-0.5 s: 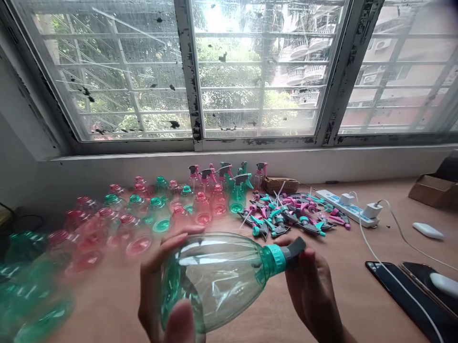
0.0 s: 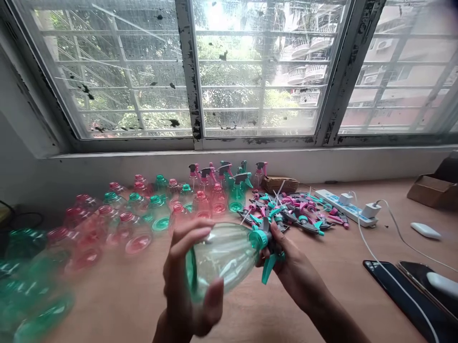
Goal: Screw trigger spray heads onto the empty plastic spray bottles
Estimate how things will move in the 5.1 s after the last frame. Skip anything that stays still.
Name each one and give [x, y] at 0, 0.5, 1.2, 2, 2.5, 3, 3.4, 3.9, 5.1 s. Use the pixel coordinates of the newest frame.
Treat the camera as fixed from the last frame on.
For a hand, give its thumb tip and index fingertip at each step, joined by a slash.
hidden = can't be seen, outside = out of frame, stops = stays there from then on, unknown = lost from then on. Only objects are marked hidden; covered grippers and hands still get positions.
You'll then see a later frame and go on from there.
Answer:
green spray bottle with teal and grey trigger head: [228, 255] [282, 179] [256, 187] [249, 185] [248, 187] [255, 184] stops
pink translucent bottle: [179, 217] [179, 217] [179, 217] [179, 217] [179, 217] [179, 217] [188, 232] [220, 281] [226, 284]
left hand: [221, 272]/[213, 234] [250, 267]/[252, 251] [252, 277]/[253, 262] unknown
right hand: [272, 224]/[265, 241] [303, 179]/[301, 177] [261, 178]/[262, 174] [250, 171]/[250, 168] [253, 172]/[254, 169] [265, 171]/[271, 156] [325, 282]/[322, 251] [307, 213]/[306, 203] [322, 226]/[319, 217]

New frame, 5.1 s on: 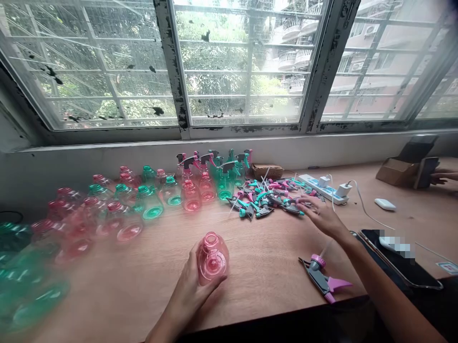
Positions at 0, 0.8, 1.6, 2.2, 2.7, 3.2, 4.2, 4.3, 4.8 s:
pink translucent bottle: [213, 258] [216, 259] [215, 261] [214, 260] [223, 268] [227, 271] stops
pink and grey trigger spray head: [320, 278] [336, 276] [266, 244] [280, 243] [307, 241] [310, 242] [315, 243] [305, 243] [275, 261]
left hand: [221, 270]/[206, 239] [225, 273]/[210, 242] [222, 275]/[204, 246] [219, 271]/[202, 243] [225, 285]/[214, 249] [228, 291]/[218, 250] stops
right hand: [299, 206]/[297, 198] [306, 276]/[293, 271] [253, 307]/[247, 266] [277, 244]/[274, 234] [304, 237]/[309, 235] unknown

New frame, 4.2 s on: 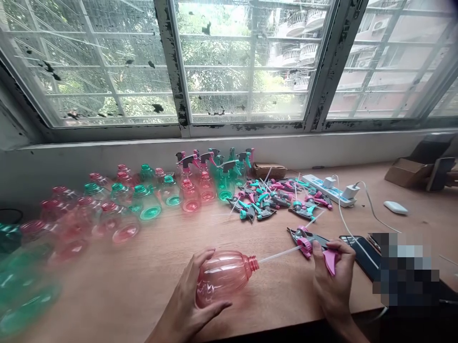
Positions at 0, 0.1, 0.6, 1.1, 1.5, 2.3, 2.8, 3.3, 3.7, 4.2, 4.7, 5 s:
pink translucent bottle: [225, 275] [225, 275] [226, 277] [232, 285] [238, 293] [237, 287] [239, 283] stops
pink and grey trigger spray head: [321, 251] [309, 249] [277, 269] [285, 279] [293, 285] [293, 283] [295, 271] [292, 267] stops
left hand: [225, 298]/[214, 254] [225, 298]/[214, 255] [226, 300]/[214, 257] [232, 311]/[213, 256] [230, 330]/[212, 261] [228, 317]/[213, 255] [230, 316]/[213, 253] [228, 321]/[215, 256] [227, 314]/[214, 256] [227, 316]/[212, 256] [227, 323]/[213, 256] [229, 320]/[215, 257]
right hand: [315, 243]/[327, 245] [303, 246]/[314, 242] [274, 277]/[271, 261] [271, 300]/[267, 275] [272, 297]/[269, 284] [270, 293]/[275, 287] [272, 277]/[269, 271] [275, 274]/[275, 271] [275, 274]/[273, 270] [273, 270]/[273, 268] [273, 274]/[274, 276] [273, 273]/[274, 274]

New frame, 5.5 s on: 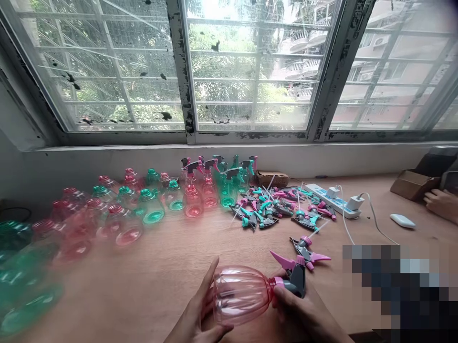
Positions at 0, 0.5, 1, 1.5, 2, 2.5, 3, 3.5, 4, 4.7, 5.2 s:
left hand: [230, 326]/[215, 260] [229, 328]/[215, 262] [229, 331]/[215, 262] [228, 336]/[215, 263] stops

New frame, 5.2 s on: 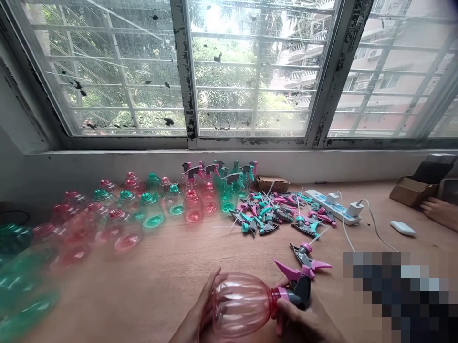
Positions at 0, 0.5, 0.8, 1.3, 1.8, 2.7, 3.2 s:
left hand: outside/[217, 272] outside/[216, 270] outside/[215, 271] [222, 342]/[217, 272] outside/[218, 272] [224, 339]/[219, 274] [225, 336]/[217, 273]

